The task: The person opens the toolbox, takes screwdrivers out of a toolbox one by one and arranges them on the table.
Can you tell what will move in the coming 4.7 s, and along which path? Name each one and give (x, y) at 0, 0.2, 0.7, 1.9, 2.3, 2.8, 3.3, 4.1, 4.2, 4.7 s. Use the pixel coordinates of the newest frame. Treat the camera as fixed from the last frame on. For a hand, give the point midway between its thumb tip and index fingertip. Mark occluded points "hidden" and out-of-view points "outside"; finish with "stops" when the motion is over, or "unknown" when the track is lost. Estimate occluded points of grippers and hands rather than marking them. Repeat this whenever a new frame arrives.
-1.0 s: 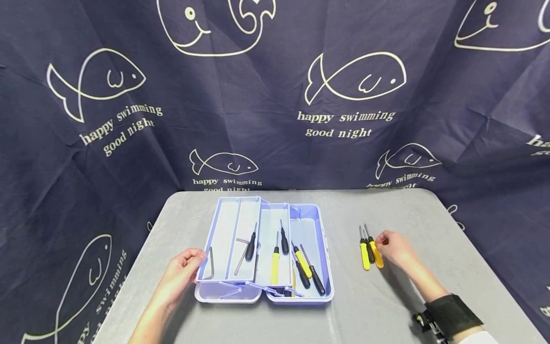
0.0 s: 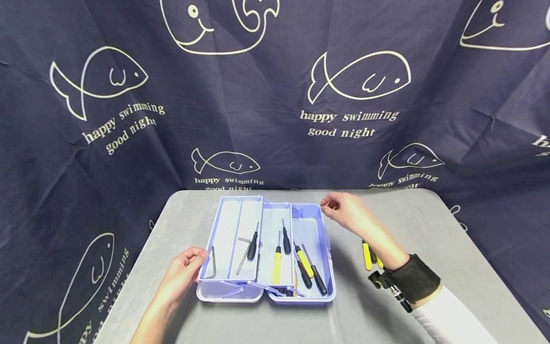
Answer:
black-handled screwdriver: (253, 244) (253, 244) (253, 244) (250, 252) (249, 251) (250, 246) (250, 239) (303, 232) (311, 231) (360, 234)
right hand: (322, 209) (303, 208) (255, 227) (242, 247) (241, 249) (241, 245) (244, 241) (297, 231) (308, 231) (357, 231)

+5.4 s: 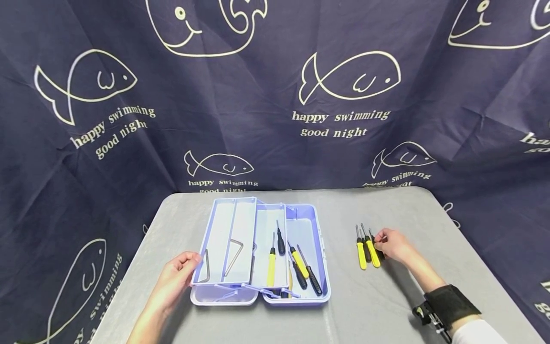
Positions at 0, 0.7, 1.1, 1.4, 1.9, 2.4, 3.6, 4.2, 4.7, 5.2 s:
right hand: (376, 245) (377, 248) (379, 247) (380, 249) (380, 249) (369, 236) (268, 250) (262, 265) (263, 267) (260, 260)

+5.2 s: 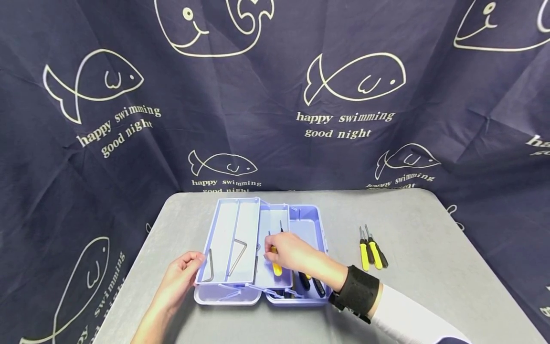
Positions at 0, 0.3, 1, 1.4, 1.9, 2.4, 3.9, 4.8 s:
yellow-handled screwdriver: (274, 254) (277, 249) (298, 245) (325, 241) (367, 245) (386, 247) stops
right hand: (264, 260) (267, 252) (292, 245) (319, 241) (361, 244) (384, 245) (388, 251) (376, 240)

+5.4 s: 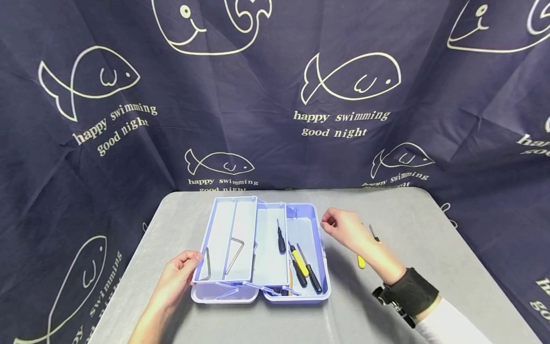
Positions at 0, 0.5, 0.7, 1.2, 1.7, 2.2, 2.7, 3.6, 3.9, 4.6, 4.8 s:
black-handled screwdriver: (281, 239) (281, 239) (281, 239) (279, 243) (278, 241) (280, 230) (291, 228) (356, 231) (379, 237) (387, 247) (387, 247)
right hand: (322, 225) (280, 228) (275, 232) (271, 240) (270, 241) (272, 233) (284, 230) (354, 232) (378, 236) (387, 247) (388, 248)

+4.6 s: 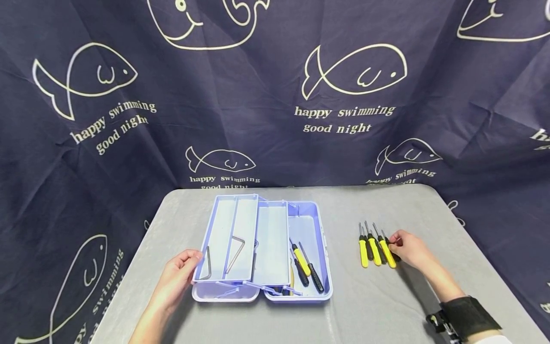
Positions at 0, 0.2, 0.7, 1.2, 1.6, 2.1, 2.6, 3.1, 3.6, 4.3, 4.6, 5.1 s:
yellow-handled screwdriver: (299, 255) (299, 255) (299, 255) (299, 255) (299, 255) (299, 255) (299, 255) (299, 255) (299, 255) (300, 253) (301, 244) (325, 231)
right hand: (392, 246) (392, 248) (394, 250) (394, 252) (393, 251) (353, 230) (298, 234) (293, 235) (293, 239) (296, 249) (298, 240) (321, 227)

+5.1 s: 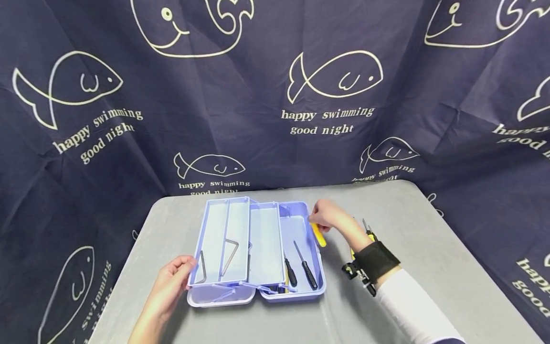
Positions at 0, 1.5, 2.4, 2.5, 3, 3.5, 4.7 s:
yellow-handled screwdriver: (315, 228) (383, 240) stops
right hand: (312, 224) (382, 237) (383, 238) (383, 238) (378, 230) (326, 212) (286, 250)

